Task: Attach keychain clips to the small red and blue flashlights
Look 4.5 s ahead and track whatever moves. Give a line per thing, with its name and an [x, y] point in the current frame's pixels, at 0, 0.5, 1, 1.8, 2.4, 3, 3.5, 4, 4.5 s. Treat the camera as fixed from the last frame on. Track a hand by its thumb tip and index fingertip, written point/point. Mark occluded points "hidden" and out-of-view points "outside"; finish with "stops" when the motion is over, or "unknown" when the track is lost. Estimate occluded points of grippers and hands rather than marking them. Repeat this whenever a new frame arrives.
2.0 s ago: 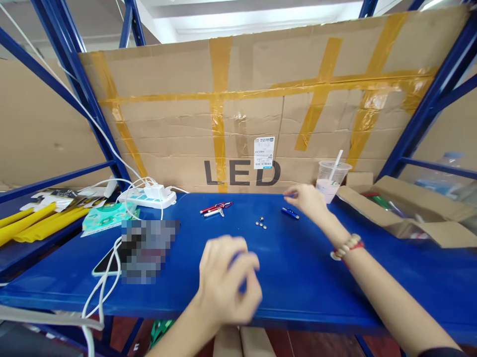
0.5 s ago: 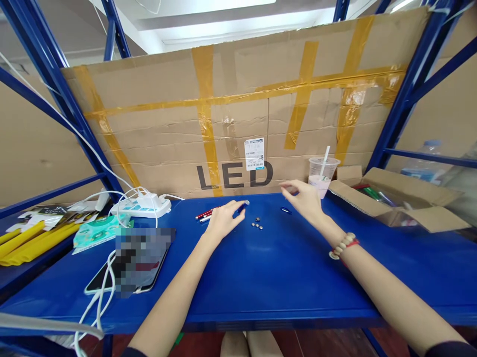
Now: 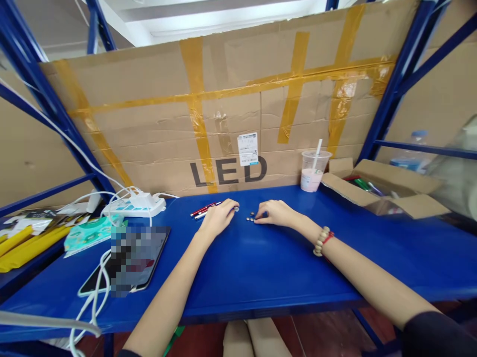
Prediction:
silver button battery: [255, 221] [253, 218] [256, 219] [245, 210] [243, 213] hidden hidden hidden hidden
silver button battery: [252, 220] [252, 220] [252, 220] [252, 220] [252, 220] [252, 220] [248, 217] [247, 219] [244, 210]
left hand: [232, 208]/[238, 205] [237, 211]/[239, 208] [234, 212]/[235, 212] [247, 218]/[244, 213] [245, 218]/[245, 214] [243, 219]/[241, 214] [243, 220]/[243, 216] stops
right hand: [255, 220]/[256, 219] [253, 219]/[253, 218] [257, 216]/[257, 216] [247, 211]/[245, 211] [246, 214]/[245, 215] [251, 218]/[251, 213] [251, 218]/[251, 218] [250, 218]/[250, 218] [246, 211]/[245, 211]

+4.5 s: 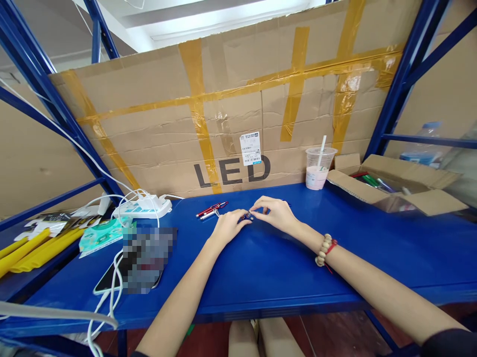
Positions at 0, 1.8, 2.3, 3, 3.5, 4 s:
silver button battery: [252, 219] [252, 219] [252, 219] [252, 219] [250, 220] [248, 206]
left hand: [251, 220]/[249, 217] [244, 217]/[243, 213] [242, 217]/[241, 212] [241, 217]/[239, 212] [245, 220]/[243, 215] [246, 219]/[244, 214]

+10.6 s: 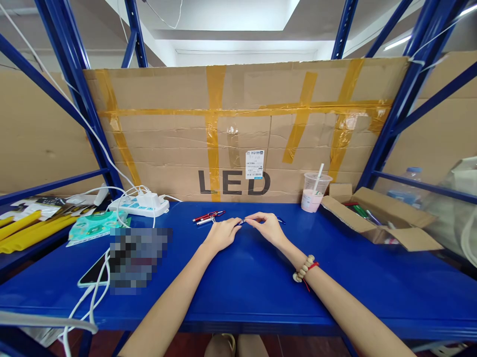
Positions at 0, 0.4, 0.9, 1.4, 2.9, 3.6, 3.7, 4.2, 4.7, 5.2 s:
blue flashlight body: [239, 223] [243, 229] [244, 228] [241, 222] [243, 232] stops
small round metal cap: [244, 220] [248, 228] [250, 227] [247, 221] [248, 231] [248, 228] [248, 229] hidden hidden hidden
left hand: [239, 225]/[241, 221] [243, 231]/[244, 231] [243, 231]/[246, 230] [243, 223]/[248, 222] [246, 233]/[248, 236] [245, 230]/[246, 232] stops
right hand: [247, 220]/[245, 219] [249, 227]/[249, 227] [248, 227]/[248, 230] [247, 224]/[248, 220] [249, 230]/[249, 232] [248, 228]/[249, 229] stops

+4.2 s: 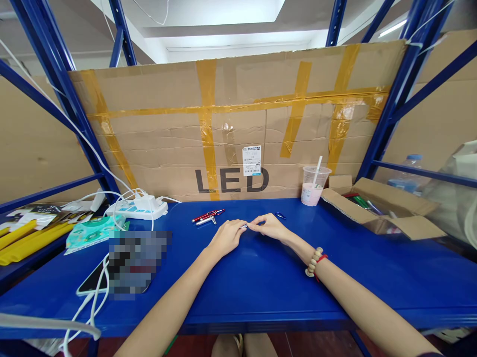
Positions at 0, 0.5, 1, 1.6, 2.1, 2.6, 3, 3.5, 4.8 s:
right hand: [247, 225]/[249, 228] [247, 225]/[248, 227] [247, 224]/[249, 227] [248, 226]/[251, 233] [248, 228]/[250, 234] [248, 228]/[250, 234] [250, 226]/[251, 231] [250, 232]/[252, 237] [251, 221]/[251, 217]

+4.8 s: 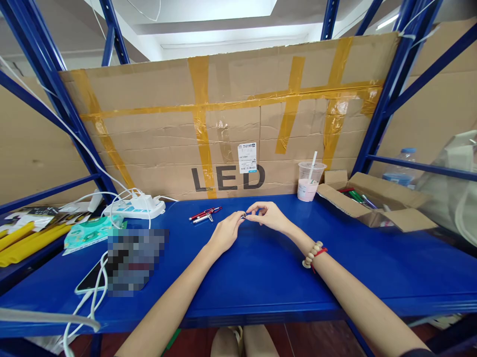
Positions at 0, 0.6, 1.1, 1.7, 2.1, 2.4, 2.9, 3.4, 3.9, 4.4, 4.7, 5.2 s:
blue flashlight body: [243, 216] [243, 218] [244, 221] [244, 226] [242, 223] [243, 222] [243, 224] [242, 226] [241, 223] [242, 222] [242, 223] [236, 214]
left hand: [242, 220]/[247, 217] [243, 222]/[248, 220] [246, 225]/[248, 227] [243, 228]/[246, 229] [242, 226]/[247, 224] [244, 225]/[248, 222] [245, 226]/[247, 227] [245, 227]/[247, 228] [242, 225]/[244, 227] [242, 224]/[247, 220] [241, 223]/[244, 227] [237, 216]/[240, 215]
right hand: [245, 218]/[246, 214] [245, 220]/[246, 216] [246, 222]/[248, 220] [246, 225]/[249, 224] [245, 223]/[247, 223] [245, 222]/[248, 221] [246, 222]/[249, 223] [245, 222]/[251, 230] [243, 218]/[248, 230] [244, 217]/[248, 229] [244, 217]/[247, 229] [249, 213]/[249, 218]

